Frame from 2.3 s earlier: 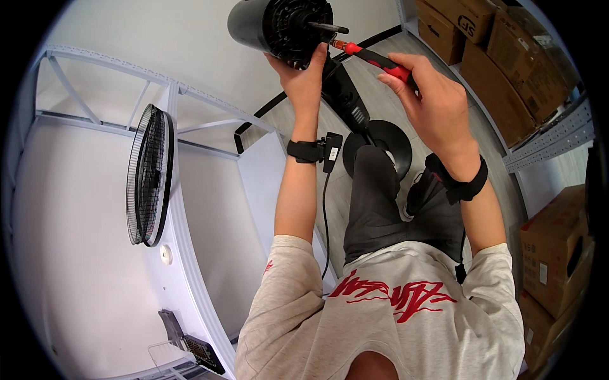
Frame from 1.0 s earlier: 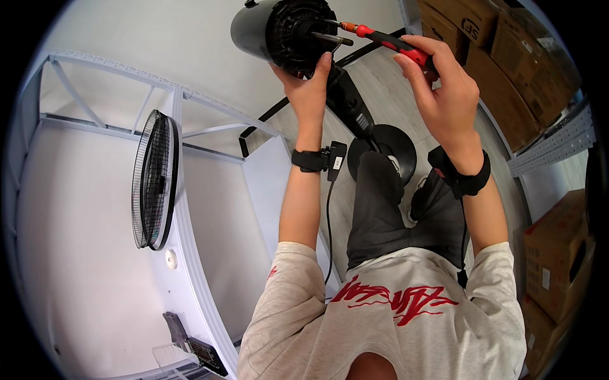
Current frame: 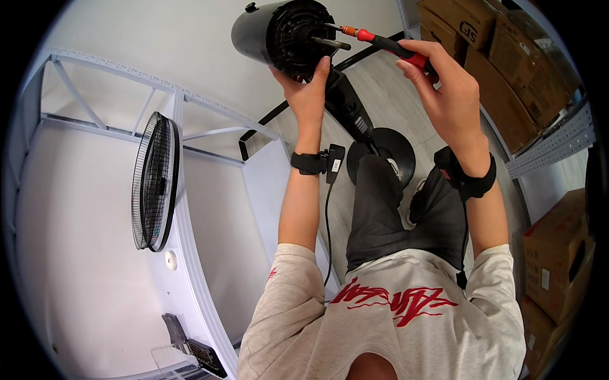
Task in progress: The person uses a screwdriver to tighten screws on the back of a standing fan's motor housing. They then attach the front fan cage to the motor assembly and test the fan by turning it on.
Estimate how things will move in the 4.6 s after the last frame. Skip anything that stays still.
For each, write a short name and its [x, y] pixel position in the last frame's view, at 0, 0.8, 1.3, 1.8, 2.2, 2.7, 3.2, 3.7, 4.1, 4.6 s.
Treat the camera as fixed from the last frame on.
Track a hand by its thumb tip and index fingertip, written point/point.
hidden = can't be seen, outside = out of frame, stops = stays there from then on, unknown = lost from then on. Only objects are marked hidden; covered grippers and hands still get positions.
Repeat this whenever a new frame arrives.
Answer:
red and black screwdriver: [383, 43] [389, 34] [478, 95] [485, 113] [451, 114] [285, 115] [143, 236] [177, 289] [168, 287] [170, 281]
black standing fan body: [336, 87] [337, 87] [338, 88] [330, 76] [330, 77] [319, 81] stops
left hand: [328, 61]/[273, 51] [331, 62]/[269, 51] [340, 67]/[314, 60] [332, 58]/[319, 49] [328, 61]/[314, 55] [284, 130]/[284, 103] [172, 244]/[170, 239] [202, 290]/[200, 295] [197, 285]/[190, 290] [157, 239]/[167, 247]
right hand: [404, 67]/[404, 46] [408, 58]/[412, 35] [487, 115]/[495, 105] [495, 129]/[501, 120] [461, 130]/[464, 117] [307, 120]/[295, 107] [191, 163]/[193, 160] [170, 165]/[183, 152] [167, 162]/[188, 144] [171, 164]/[183, 145]

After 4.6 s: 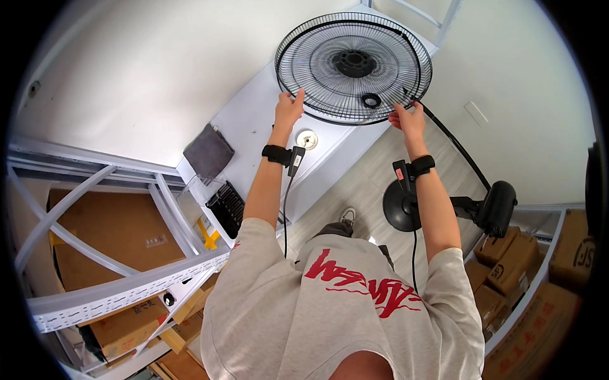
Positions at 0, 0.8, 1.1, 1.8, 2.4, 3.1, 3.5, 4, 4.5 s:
red and black screwdriver: [277, 137] [294, 139] stops
wire fan grille with open hub: [354, 61] [367, 34] [439, 42] [506, 243] [470, 233] [483, 216] stops
left hand: [302, 91]/[290, 96] [299, 83]/[287, 79] [330, 67]/[318, 56] [444, 184]/[451, 168] [405, 198]/[409, 185] [418, 175]/[422, 167] [420, 173]/[423, 166] [418, 170]/[422, 164] [418, 173]/[418, 161]
right hand: [394, 103]/[408, 102] [421, 102]/[434, 94] [499, 174]/[514, 163] [502, 312]/[520, 298] [482, 278]/[497, 262] [497, 260]/[509, 247] [497, 257]/[509, 244] [498, 253]/[509, 240] [500, 248]/[506, 240]

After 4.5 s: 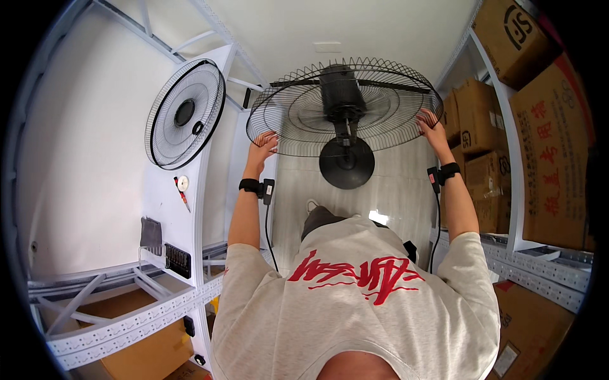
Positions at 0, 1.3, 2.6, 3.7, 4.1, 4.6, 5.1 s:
black plastic locking ring: [198, 128] [200, 125] [321, 153] [355, 125] [357, 121] stops
left hand: [275, 139]/[273, 132] [206, 131]/[200, 127] [320, 165]/[319, 138] [284, 124]/[287, 83] [283, 123]/[288, 84] [282, 118]/[288, 86] [282, 116]/[288, 87]
right hand: [419, 121]/[419, 109] [277, 187]/[276, 178] [315, 169]/[329, 138] [344, 127]/[367, 119] [345, 122]/[370, 117] [350, 118]/[369, 126] [349, 122]/[372, 120]

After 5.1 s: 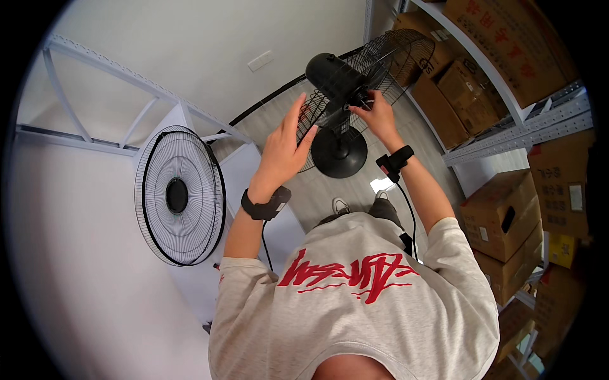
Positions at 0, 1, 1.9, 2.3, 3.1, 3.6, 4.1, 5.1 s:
left hand: [314, 128]/[303, 96] [309, 125]/[305, 95] [297, 121]/[294, 100] [293, 122]/[290, 103] [288, 117]/[284, 100] [288, 122]/[285, 101] [293, 121]/[288, 102] [285, 151]/[275, 139]
right hand: [352, 106]/[368, 93] [357, 94]/[362, 98] [358, 94]/[369, 92] [356, 95]/[366, 95] [344, 105]/[372, 82] [349, 100]/[367, 92] [348, 101]/[365, 93] [423, 41]/[427, 28]

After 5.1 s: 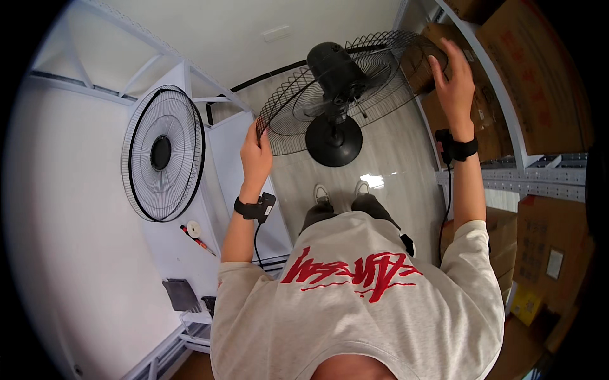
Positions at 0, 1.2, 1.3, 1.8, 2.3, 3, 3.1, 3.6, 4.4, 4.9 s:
white round blade cap: [194, 229] [194, 229] [194, 229] [194, 229] [194, 229] [194, 229] [194, 229] [194, 229] [240, 199] [289, 169]
left hand: [267, 133]/[259, 119] [260, 132]/[242, 121] [260, 131]/[243, 120] [258, 134]/[244, 121] [261, 133]/[243, 122] [260, 140]/[245, 125] [259, 141]/[244, 125] [251, 167]/[238, 146] [202, 217]/[191, 211] [287, 171]/[273, 133]
right hand: [436, 55]/[445, 43] [432, 72]/[430, 67] [430, 75]/[429, 68] [433, 53]/[432, 48] [432, 71]/[426, 68] [427, 53]/[425, 49] [426, 55]/[424, 52] [433, 56]/[441, 45] [270, 188]/[258, 189] [285, 189]/[278, 156]

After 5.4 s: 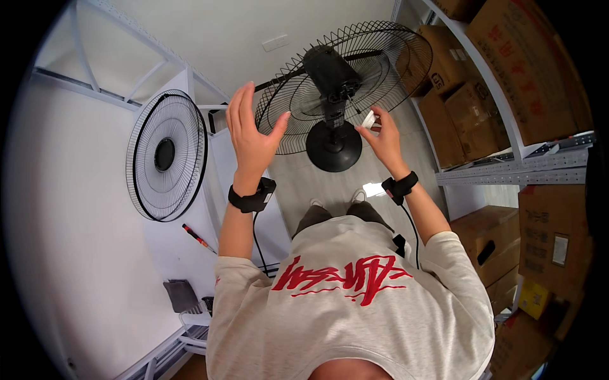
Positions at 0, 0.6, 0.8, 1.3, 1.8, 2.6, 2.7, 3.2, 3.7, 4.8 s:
left hand: [282, 111]/[255, 86] [281, 104]/[276, 89] [282, 107]/[276, 91] [283, 109]/[277, 94] stops
right hand: [357, 126]/[372, 106] [359, 114]/[373, 106] [367, 116]/[371, 106] [364, 117]/[373, 106] [355, 119]/[371, 102] [367, 118]/[374, 117] [367, 118]/[373, 117] [367, 118]/[376, 112] [365, 120]/[375, 113] [362, 121]/[375, 115]

